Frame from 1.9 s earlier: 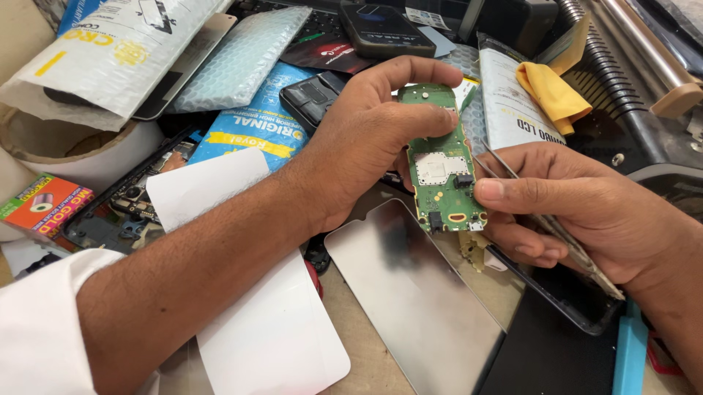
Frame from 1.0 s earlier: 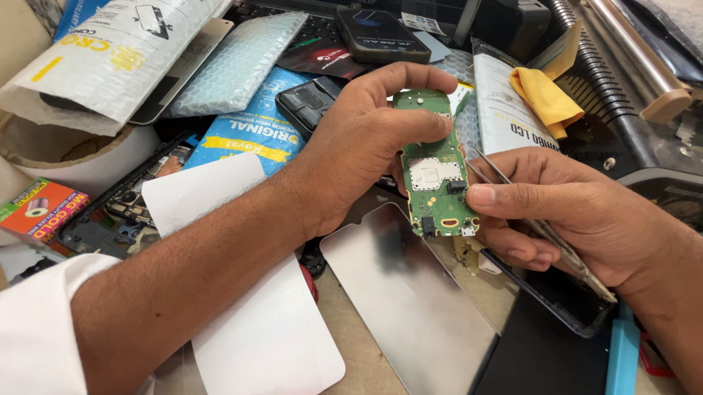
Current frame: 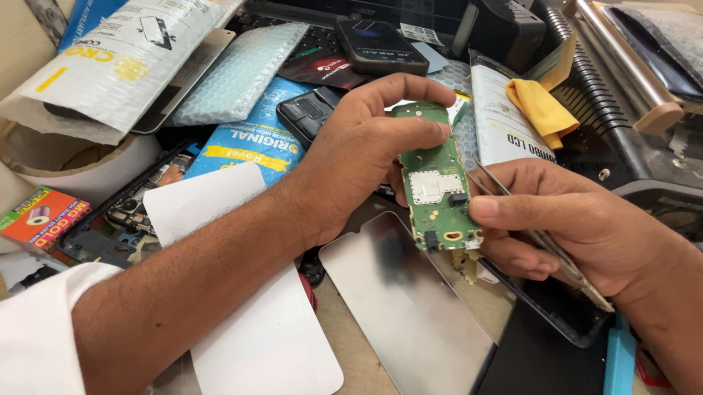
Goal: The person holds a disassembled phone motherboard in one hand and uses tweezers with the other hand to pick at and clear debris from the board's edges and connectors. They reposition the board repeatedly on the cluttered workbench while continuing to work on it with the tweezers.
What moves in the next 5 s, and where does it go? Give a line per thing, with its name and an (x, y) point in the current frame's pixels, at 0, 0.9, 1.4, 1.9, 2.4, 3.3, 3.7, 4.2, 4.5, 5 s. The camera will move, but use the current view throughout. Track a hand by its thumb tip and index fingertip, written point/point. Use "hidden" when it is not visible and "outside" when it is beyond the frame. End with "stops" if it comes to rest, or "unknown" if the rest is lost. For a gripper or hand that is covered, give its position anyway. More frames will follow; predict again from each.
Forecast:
green phone motherboard: (435, 178) (446, 228) (469, 254) (479, 249) (474, 244) (475, 248) (477, 250) stops
metal tweezers: (544, 238) (552, 272) (584, 302) (594, 296) (589, 289) (588, 292) (590, 292) (592, 296) stops
left hand: (443, 132)/(455, 103) (436, 169)/(465, 157) (470, 197)/(499, 182) (485, 194)/(512, 179) (482, 190)/(509, 176) (480, 199)/(507, 184) (484, 202)/(511, 187) stops
right hand: (483, 201)/(476, 233) (492, 241)/(475, 249) (509, 270)/(505, 280) (516, 265)/(519, 280) (516, 263)/(513, 277) (511, 268)/(512, 272) (514, 272)/(516, 278) stops

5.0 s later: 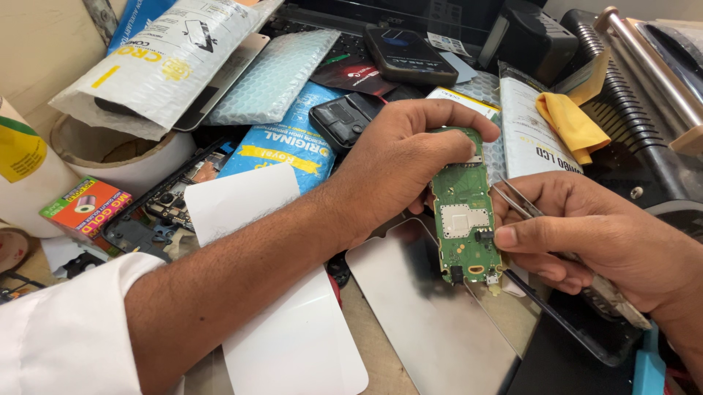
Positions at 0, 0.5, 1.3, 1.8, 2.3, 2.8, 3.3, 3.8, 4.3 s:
green phone motherboard: (462, 208) (460, 208) (458, 207) (454, 206) (453, 205) (450, 204) stops
metal tweezers: (571, 255) (570, 254) (567, 254) (563, 253) (559, 253) (557, 251) (555, 250) stops
left hand: (469, 151)/(498, 142) (466, 151)/(495, 142) (464, 149)/(493, 141) (460, 150)/(489, 141) (458, 149)/(487, 140) (455, 147)/(483, 140) (454, 146)/(483, 138) stops
right hand: (499, 231)/(500, 242) (498, 232)/(499, 241) (495, 230)/(495, 236) (492, 231)/(492, 236) (490, 231)/(494, 237) (488, 228)/(490, 237) (488, 229)/(488, 237) (485, 227)/(487, 236) (482, 228)/(482, 236)

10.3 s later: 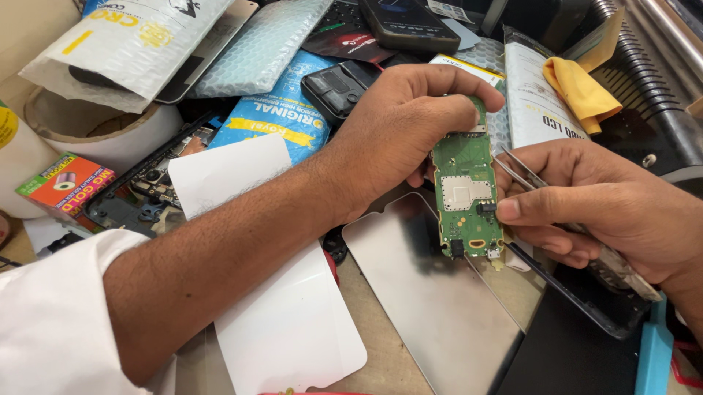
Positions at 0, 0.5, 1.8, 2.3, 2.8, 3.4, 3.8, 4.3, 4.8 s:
green phone motherboard: (465, 180) (464, 181) (465, 181) (463, 180) (447, 188) (442, 184) (459, 186) (444, 180) (422, 183)
metal tweezers: (577, 225) (577, 227) (577, 227) (576, 227) (550, 237) (552, 236) (553, 235) (555, 234) (544, 231)
left hand: (470, 120)/(501, 112) (471, 120)/(501, 111) (471, 119)/(501, 112) (469, 117)/(491, 107) (451, 116)/(465, 99) (441, 134)/(453, 116) (452, 126)/(461, 106) (451, 113)/(462, 101) (419, 117)/(430, 104)
right hand: (503, 206)/(505, 215) (503, 206)/(503, 215) (503, 206)/(503, 217) (503, 184)/(504, 219) (484, 204)/(501, 233) unknown

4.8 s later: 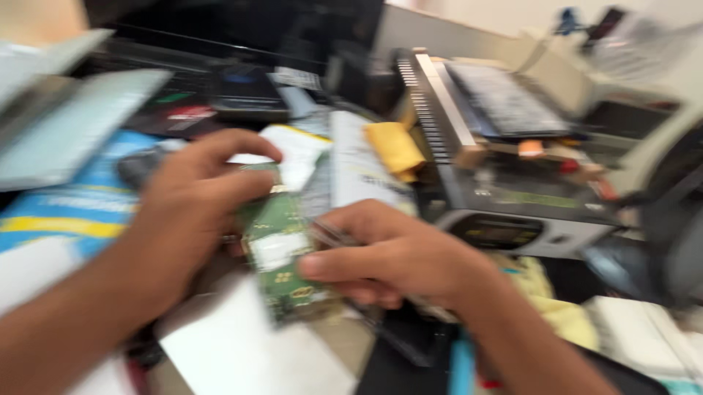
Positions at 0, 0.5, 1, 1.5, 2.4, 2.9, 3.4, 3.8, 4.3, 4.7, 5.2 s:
green phone motherboard: (277, 244) (247, 235) (269, 237) (272, 239) (323, 228) (335, 235) (335, 246) (335, 255) (339, 252) (326, 228) (325, 237)
metal tweezers: (384, 272) (360, 267) (375, 270) (378, 271) (400, 257) (411, 263) (407, 261) (404, 259) (407, 261) stops
left hand: (266, 180)/(281, 165) (238, 172)/(251, 160) (257, 175)/(270, 163) (263, 177)/(276, 162) (335, 272)/(342, 168) (368, 280)/(350, 205) (372, 276)/(374, 184) (354, 264)/(357, 197) (350, 251)/(355, 196) (343, 223)/(335, 187) (332, 242)/(328, 215)
right hand: (304, 264)/(319, 283) (282, 264)/(281, 279) (295, 263)/(304, 283) (298, 273)/(303, 282) (358, 223)/(355, 246) (361, 221)/(350, 220) (349, 228)/(342, 226) (354, 222)/(348, 232) (360, 217)/(351, 225) (370, 215)/(360, 228) (366, 214)/(358, 227)

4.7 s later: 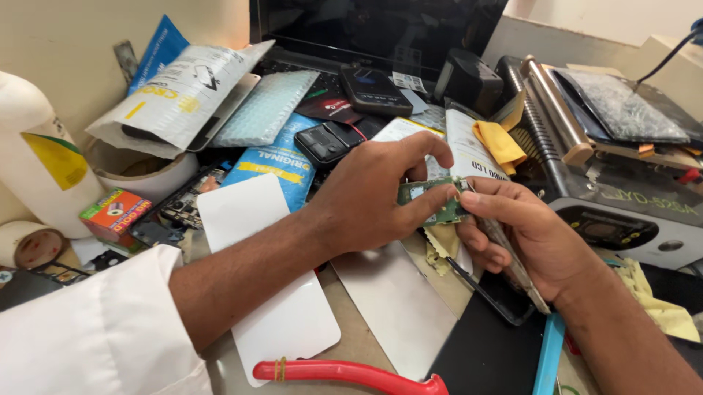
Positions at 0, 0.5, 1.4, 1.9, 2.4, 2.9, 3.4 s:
green phone motherboard: (428, 202) (427, 209) (434, 248) (438, 246) (433, 246) (420, 209) (421, 207)
left hand: (449, 197)/(444, 166) (438, 211)/(437, 188) (440, 226)/(447, 214) (443, 222)/(448, 214) (430, 223)/(443, 209) (419, 202)/(438, 177) (420, 206)/(426, 202)

